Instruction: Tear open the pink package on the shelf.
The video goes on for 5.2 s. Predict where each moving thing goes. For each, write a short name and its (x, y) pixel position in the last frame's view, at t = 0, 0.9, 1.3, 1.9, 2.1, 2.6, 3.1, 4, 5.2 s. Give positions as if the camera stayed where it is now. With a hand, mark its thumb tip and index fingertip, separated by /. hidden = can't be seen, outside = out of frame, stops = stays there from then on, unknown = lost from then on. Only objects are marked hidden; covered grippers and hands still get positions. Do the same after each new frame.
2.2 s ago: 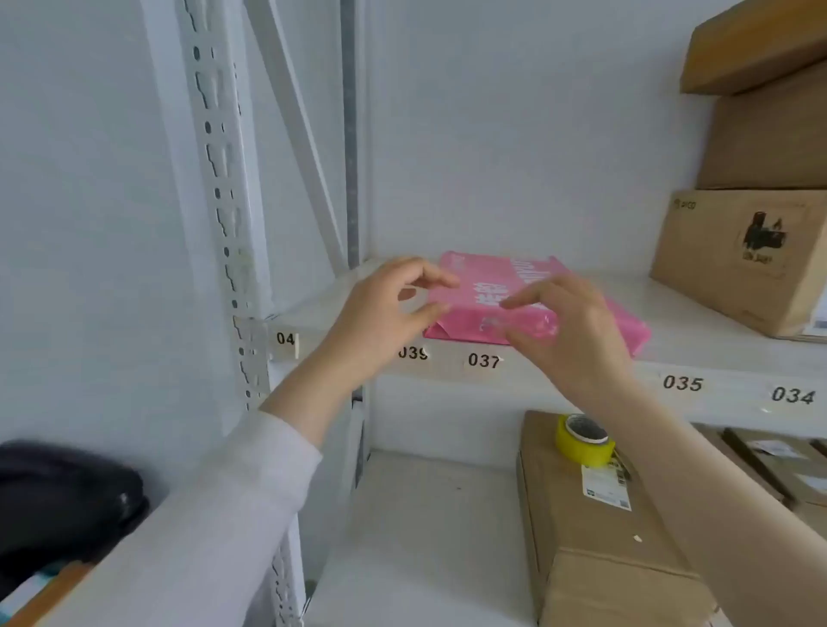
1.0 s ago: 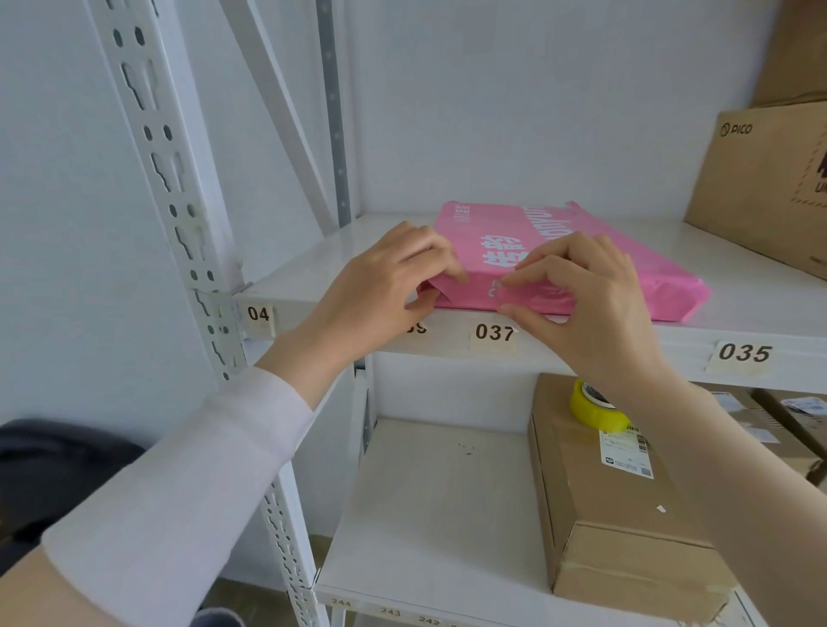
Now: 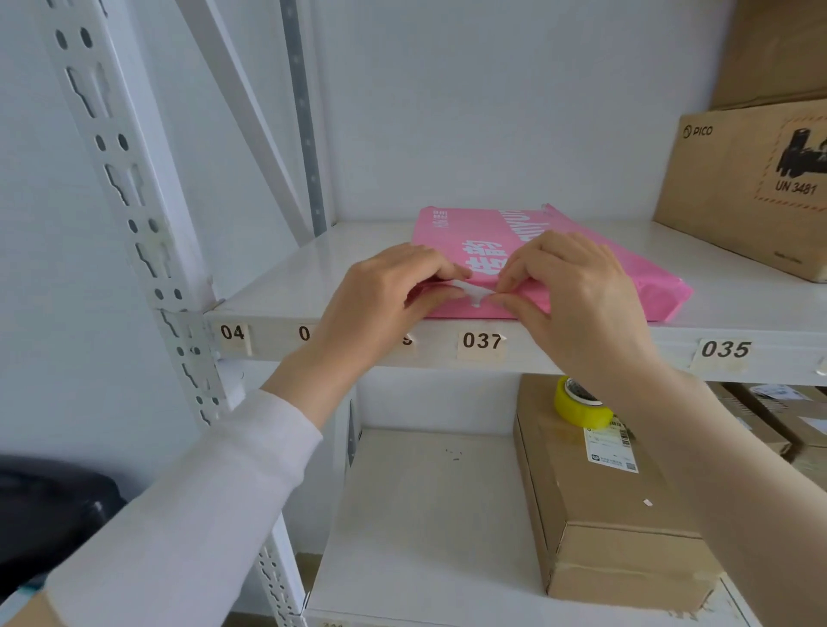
pink paper package: (523, 259) (535, 254) (553, 255) (539, 256) (538, 255) (539, 256) (540, 257) (532, 257) (542, 256)
left hand: (459, 284)/(455, 283) (517, 281)/(507, 278) (520, 289)/(515, 284) (594, 289)/(565, 290) (597, 300)/(569, 291) (611, 267)/(577, 261) (615, 253)/(587, 247) (601, 281)/(630, 286) (633, 322)/(614, 323)
right hand: (485, 287)/(503, 287) (555, 295)/(568, 278) (621, 291)/(623, 296) (643, 320)/(644, 299) (652, 294)/(656, 295) (649, 259)/(651, 259) (640, 287)/(665, 268) (688, 290)/(666, 299) (709, 298)/(712, 298)

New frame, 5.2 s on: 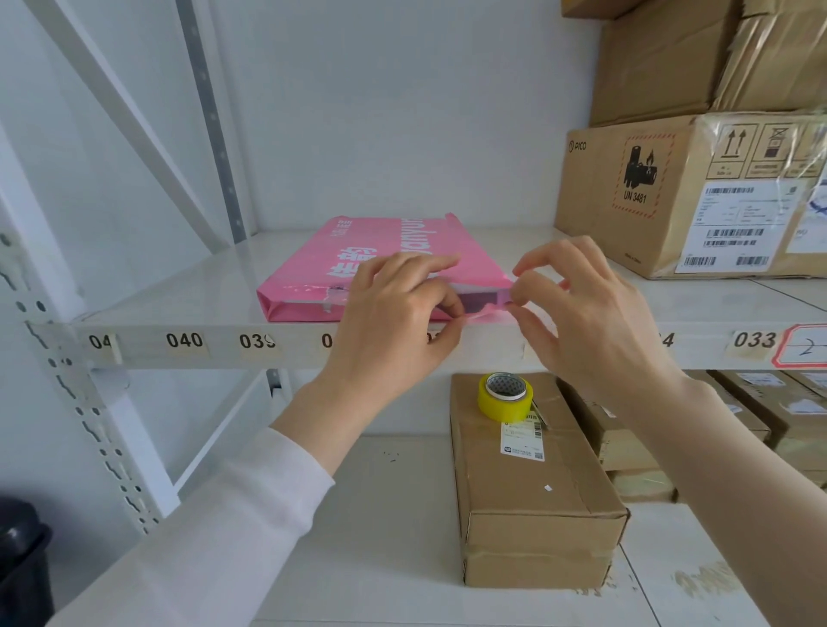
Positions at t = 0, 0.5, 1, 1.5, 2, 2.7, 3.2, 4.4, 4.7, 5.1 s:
left hand: (458, 318)/(449, 320) (359, 301)/(361, 291) (276, 304)/(283, 289) (271, 312)/(256, 303) (276, 332)/(270, 302) (310, 322)/(317, 292) (311, 313)/(320, 284) (349, 280)/(352, 273) (345, 288)/(342, 283) (341, 278)/(339, 281)
right hand: (520, 295)/(525, 295) (475, 325)/(491, 315) (344, 318)/(355, 310) (314, 301)/(342, 318) (317, 327)/(336, 335) (403, 317)/(425, 286) (429, 313)/(430, 296) (428, 268)/(434, 277) (427, 268)/(429, 274) (428, 259)/(429, 273)

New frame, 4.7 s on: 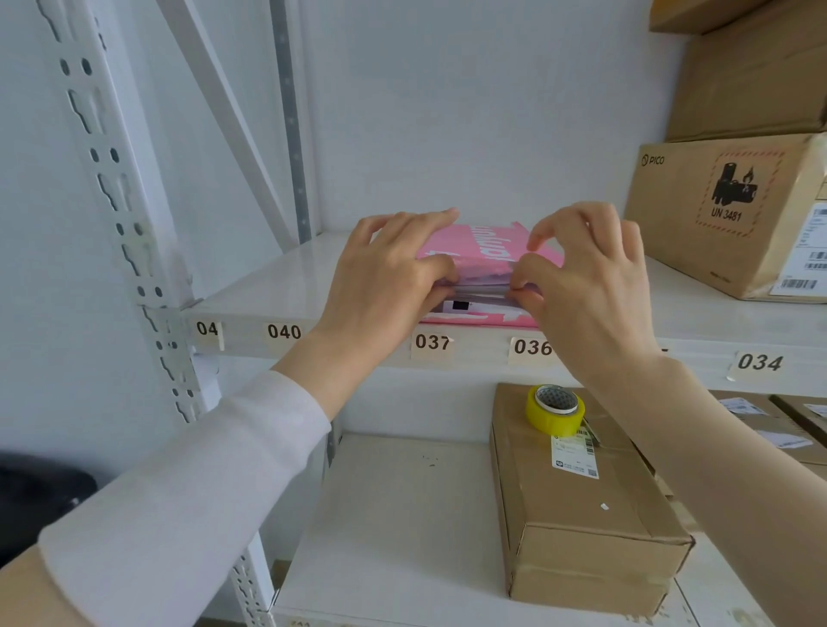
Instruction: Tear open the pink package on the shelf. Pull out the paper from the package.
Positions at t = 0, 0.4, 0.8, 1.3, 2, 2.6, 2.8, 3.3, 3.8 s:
stack of white paper sheets: hidden hidden (480, 280) (488, 309) (489, 314) (499, 389) (508, 417) (517, 462) outside
left hand: (445, 291)/(441, 286) (442, 281)/(438, 285) (440, 280)/(437, 286) (428, 311)/(401, 285) (441, 294)/(471, 322) (435, 430)/(472, 461) (450, 471)/(487, 504) (394, 432)/(418, 447) outside
right hand: (529, 276)/(533, 283) (529, 267)/(531, 281) (528, 257)/(529, 278) (531, 322)/(553, 294) (528, 306)/(497, 323) (625, 422)/(618, 419) (632, 478)/(613, 459) (676, 573)/(644, 528) outside

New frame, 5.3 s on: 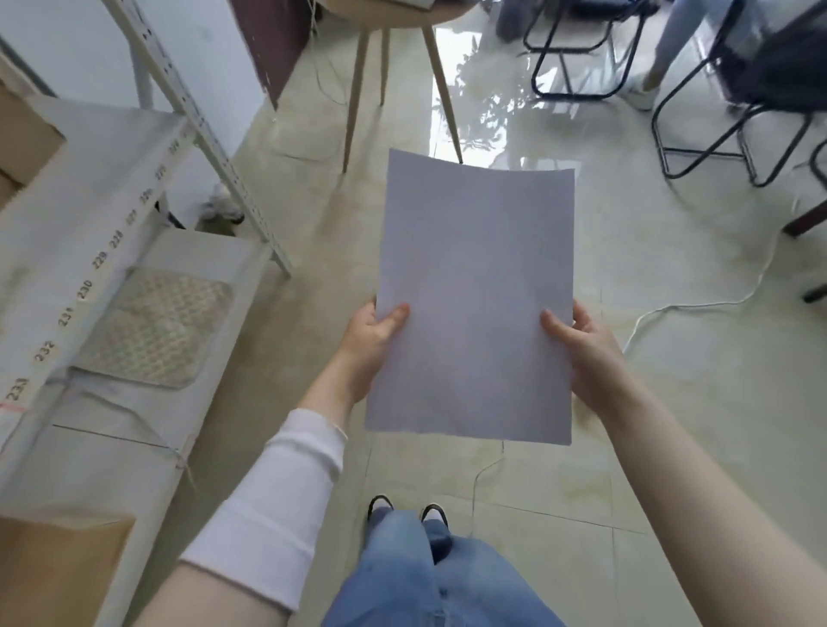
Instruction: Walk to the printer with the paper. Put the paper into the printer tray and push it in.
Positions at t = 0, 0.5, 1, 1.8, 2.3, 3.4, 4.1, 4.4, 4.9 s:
stack of white paper sheets: (474, 297) (508, 120) (587, 24) outside outside outside outside outside outside
left hand: (407, 309)/(413, 296) (457, 119)/(462, 121) (546, 18)/(545, 25) outside outside outside outside outside outside
right hand: (539, 313)/(532, 295) (558, 132)/(555, 120) (627, 47)/(625, 37) outside outside outside outside outside outside

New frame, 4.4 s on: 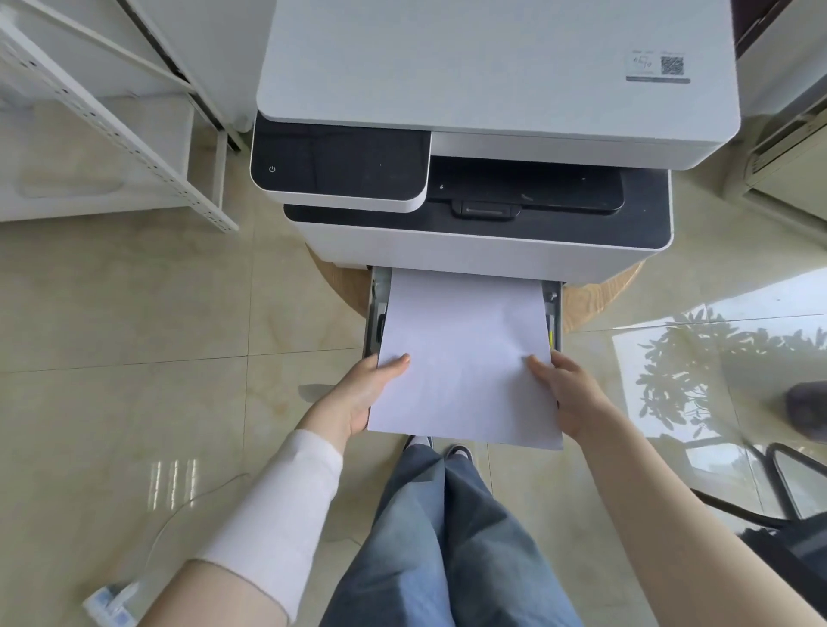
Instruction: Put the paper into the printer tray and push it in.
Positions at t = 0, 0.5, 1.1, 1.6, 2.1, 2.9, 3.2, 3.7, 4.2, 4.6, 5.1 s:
stack of white paper sheets: (467, 343) (470, 326) stops
left hand: (419, 349)/(410, 354) (420, 331)/(408, 332) (408, 337)/(390, 329) (396, 358)/(385, 332) (442, 371)/(391, 313) (458, 377)/(443, 410) (468, 391)/(461, 408) (458, 376)/(451, 411) (374, 330)/(367, 312) (373, 333)/(377, 316) (382, 337)/(380, 314)
right hand: (523, 358)/(516, 353) (532, 358)/(527, 360) (530, 340)/(540, 344) (534, 365)/(554, 346) (489, 376)/(563, 334) (468, 380)/(468, 414) (457, 389)/(462, 412) (463, 387)/(467, 413) (562, 353)/(577, 346) (558, 345)/(551, 337) (553, 344)/(551, 337)

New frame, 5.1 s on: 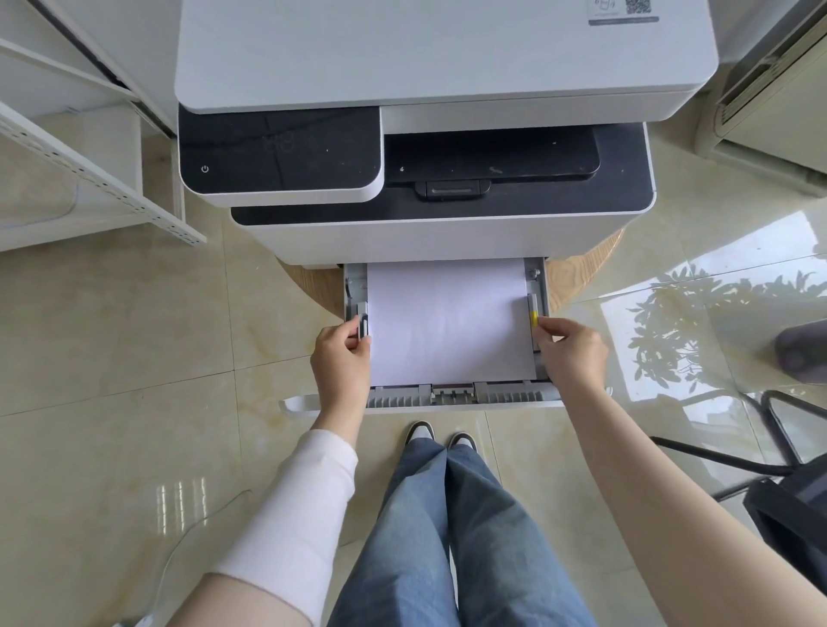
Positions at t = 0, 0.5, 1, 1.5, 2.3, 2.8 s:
stack of white paper sheets: (450, 319) (450, 319) (450, 319) (447, 286) (445, 259) hidden
printer paper tray: (447, 335) (447, 335) (449, 336) (448, 305) (442, 272) (437, 258)
left hand: (362, 338)/(357, 314) (393, 426)/(353, 370) (387, 407)/(344, 355) (386, 335)/(313, 291) (352, 291)/(270, 231) (348, 262)/(283, 230)
right hand: (542, 324)/(539, 317) (518, 413)/(553, 362) (514, 400)/(566, 343) (510, 334)/(617, 297) (525, 283)/(575, 232) (525, 255)/(580, 244)

